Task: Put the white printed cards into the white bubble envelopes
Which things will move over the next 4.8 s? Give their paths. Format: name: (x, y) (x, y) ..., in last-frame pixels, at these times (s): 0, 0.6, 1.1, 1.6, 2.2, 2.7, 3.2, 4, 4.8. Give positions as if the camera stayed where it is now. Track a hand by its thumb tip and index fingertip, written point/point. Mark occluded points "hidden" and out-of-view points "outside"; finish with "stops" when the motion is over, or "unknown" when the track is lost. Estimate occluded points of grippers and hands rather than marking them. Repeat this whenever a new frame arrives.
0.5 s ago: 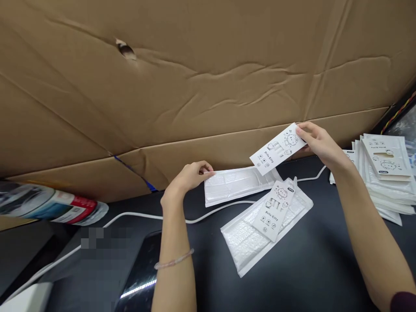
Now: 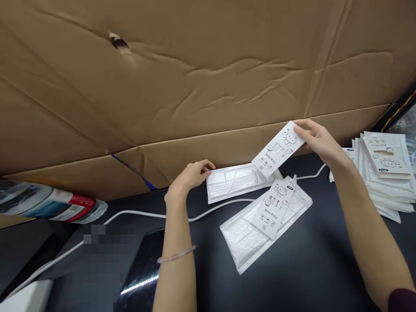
white Hello Kitty printed card: (279, 149) (301, 171) (310, 159) (317, 146) (316, 137) (301, 134) (297, 137) (282, 143) hidden
white Hello Kitty printed card: (272, 208) (272, 208) (285, 200) (255, 173) (231, 177) stops
white bubble envelope with loose tab: (265, 224) (265, 224) (270, 210) (271, 211) (268, 204) (256, 188) (257, 185) (261, 180) (260, 186)
white bubble envelope: (242, 181) (229, 187) stops
left hand: (211, 172)/(214, 171) (264, 183)/(257, 181) (289, 217)/(284, 192) (254, 182)/(258, 164) (296, 215)/(293, 186) (282, 169)/(272, 149) (284, 169)/(271, 143) (286, 167)/(270, 141) (264, 155)/(263, 146)
right hand: (292, 127)/(289, 126) (292, 144)/(294, 152) (310, 132)/(311, 141) (332, 119)/(327, 128) (337, 110)/(329, 119) (327, 107)/(319, 114) (316, 111)/(313, 113) (283, 129)/(284, 136) (270, 158)/(266, 134)

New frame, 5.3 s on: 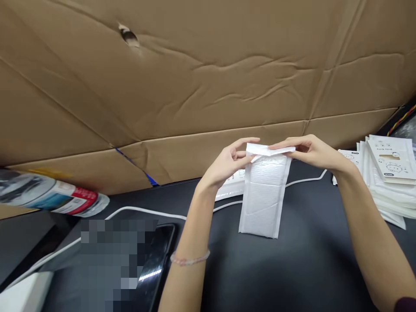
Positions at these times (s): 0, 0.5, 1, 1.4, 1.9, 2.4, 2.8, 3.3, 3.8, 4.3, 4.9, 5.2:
white Hello Kitty printed card: (234, 179) (239, 176) (243, 174) (245, 173) (255, 164) (286, 154) (281, 155) (288, 134) (283, 130) (290, 137) (289, 146) hidden
white bubble envelope with loose tab: (265, 191) (266, 200) (274, 213) (288, 212) stops
white bubble envelope: (233, 187) (233, 187) (233, 187) (233, 187) (233, 187) (240, 186) (237, 189) (238, 175) (239, 181) (257, 207) (255, 211) (255, 196)
left hand: (261, 158)/(261, 143) (270, 156)/(271, 156) (267, 162)/(262, 168) (241, 186)/(241, 173) (259, 173)/(251, 155) (272, 186)/(263, 165) (270, 184)/(260, 170) (264, 164)/(256, 147) (266, 159)/(251, 134) (260, 142)/(269, 152) (266, 144)/(266, 161) (257, 136)/(257, 153)
right hand: (281, 154)/(269, 152) (274, 162)/(272, 161) (284, 176)/(297, 176) (286, 165)/(289, 167) (264, 156)/(267, 157) (296, 137)/(296, 137) (291, 138)/(290, 138) (306, 119)/(307, 119) (304, 116)/(305, 111) (304, 118)/(301, 118) (300, 127)/(297, 119) (268, 161)/(272, 163)

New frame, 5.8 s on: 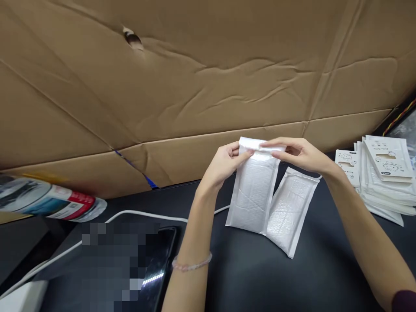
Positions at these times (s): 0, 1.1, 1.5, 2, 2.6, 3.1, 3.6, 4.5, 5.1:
white bubble envelope with loose tab: (291, 211) (291, 211) (291, 211) (291, 211) (289, 204) (285, 175) (251, 171) (257, 171) (253, 178)
white bubble envelope: (254, 186) (252, 192) (253, 164) (257, 179) stops
left hand: (259, 152)/(258, 144) (262, 151)/(259, 158) (257, 168)/(251, 150) (296, 194)/(281, 193) (295, 193)/(283, 181) (287, 179)/(283, 177) (259, 161)/(250, 167) unknown
right hand: (271, 155)/(261, 147) (266, 160)/(265, 164) (272, 150)/(275, 153) (287, 177)/(291, 168) (292, 168)/(289, 159) (295, 129)/(292, 138) (281, 142)/(278, 142) (282, 158)/(275, 155) (277, 169)/(268, 170)

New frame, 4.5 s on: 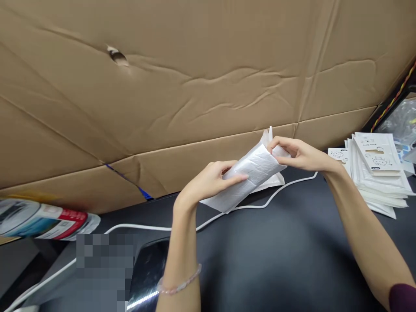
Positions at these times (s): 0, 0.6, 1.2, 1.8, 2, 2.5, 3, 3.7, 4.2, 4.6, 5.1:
white Hello Kitty printed card: hidden hidden hidden hidden hidden hidden hidden (288, 138) (255, 191) (262, 209) (262, 209)
white bubble envelope with loose tab: (245, 177) (244, 184) (254, 150) (234, 147) (237, 146) (233, 147) (234, 149) (215, 181) (258, 202) (265, 210) (265, 210)
white bubble envelope: (266, 183) (266, 183) (266, 183) (266, 183) (266, 183) (266, 183) (266, 183) (266, 183) (266, 183) (266, 183) (251, 180)
right hand: (272, 161)/(266, 158) (269, 172)/(261, 174) (273, 148)/(277, 149) (261, 151)/(267, 151) (263, 150)/(267, 148) (261, 154)/(260, 149) (260, 160)/(257, 154) (305, 123)/(299, 117) (263, 168)/(267, 167) (269, 189)/(277, 186) (279, 178)/(276, 177)

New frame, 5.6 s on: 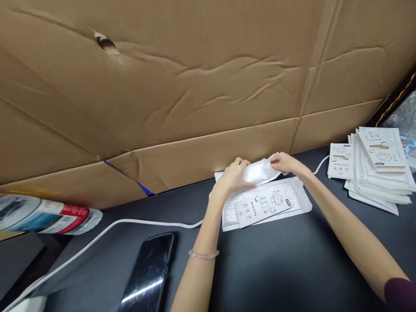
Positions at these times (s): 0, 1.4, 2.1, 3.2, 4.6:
white Hello Kitty printed card: (264, 205) (275, 200) (253, 174) (253, 174) hidden
white Hello Kitty printed card: hidden hidden (307, 133) (311, 141) hidden
white bubble envelope with loose tab: (266, 206) (266, 206) (265, 203) (258, 198) (258, 187)
left hand: (257, 186)/(251, 168) (283, 220)/(281, 188) (293, 217)/(288, 181) (287, 172)/(287, 158) (254, 141)/(257, 143)

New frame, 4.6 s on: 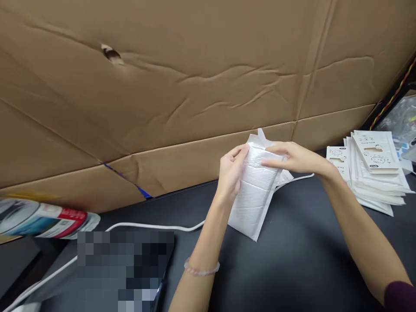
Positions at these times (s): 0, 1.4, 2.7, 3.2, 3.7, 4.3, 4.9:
white Hello Kitty printed card: hidden (251, 178) (272, 169) (259, 172) (306, 129) (306, 138) (306, 162)
white bubble envelope with loose tab: (255, 189) (191, 163) hidden hidden (239, 196) (239, 196) hidden
white bubble envelope: (283, 178) (254, 186) (264, 181) hidden hidden (250, 187) (249, 199)
left hand: (252, 144)/(255, 147) (168, 136)/(164, 134) (244, 160)/(248, 161) unknown
right hand: (262, 164)/(263, 164) (255, 184)/(265, 171) (287, 175)/(280, 169) (276, 176)/(275, 166) (312, 133)/(317, 121) (311, 130)/(314, 129) (304, 156)/(301, 150)

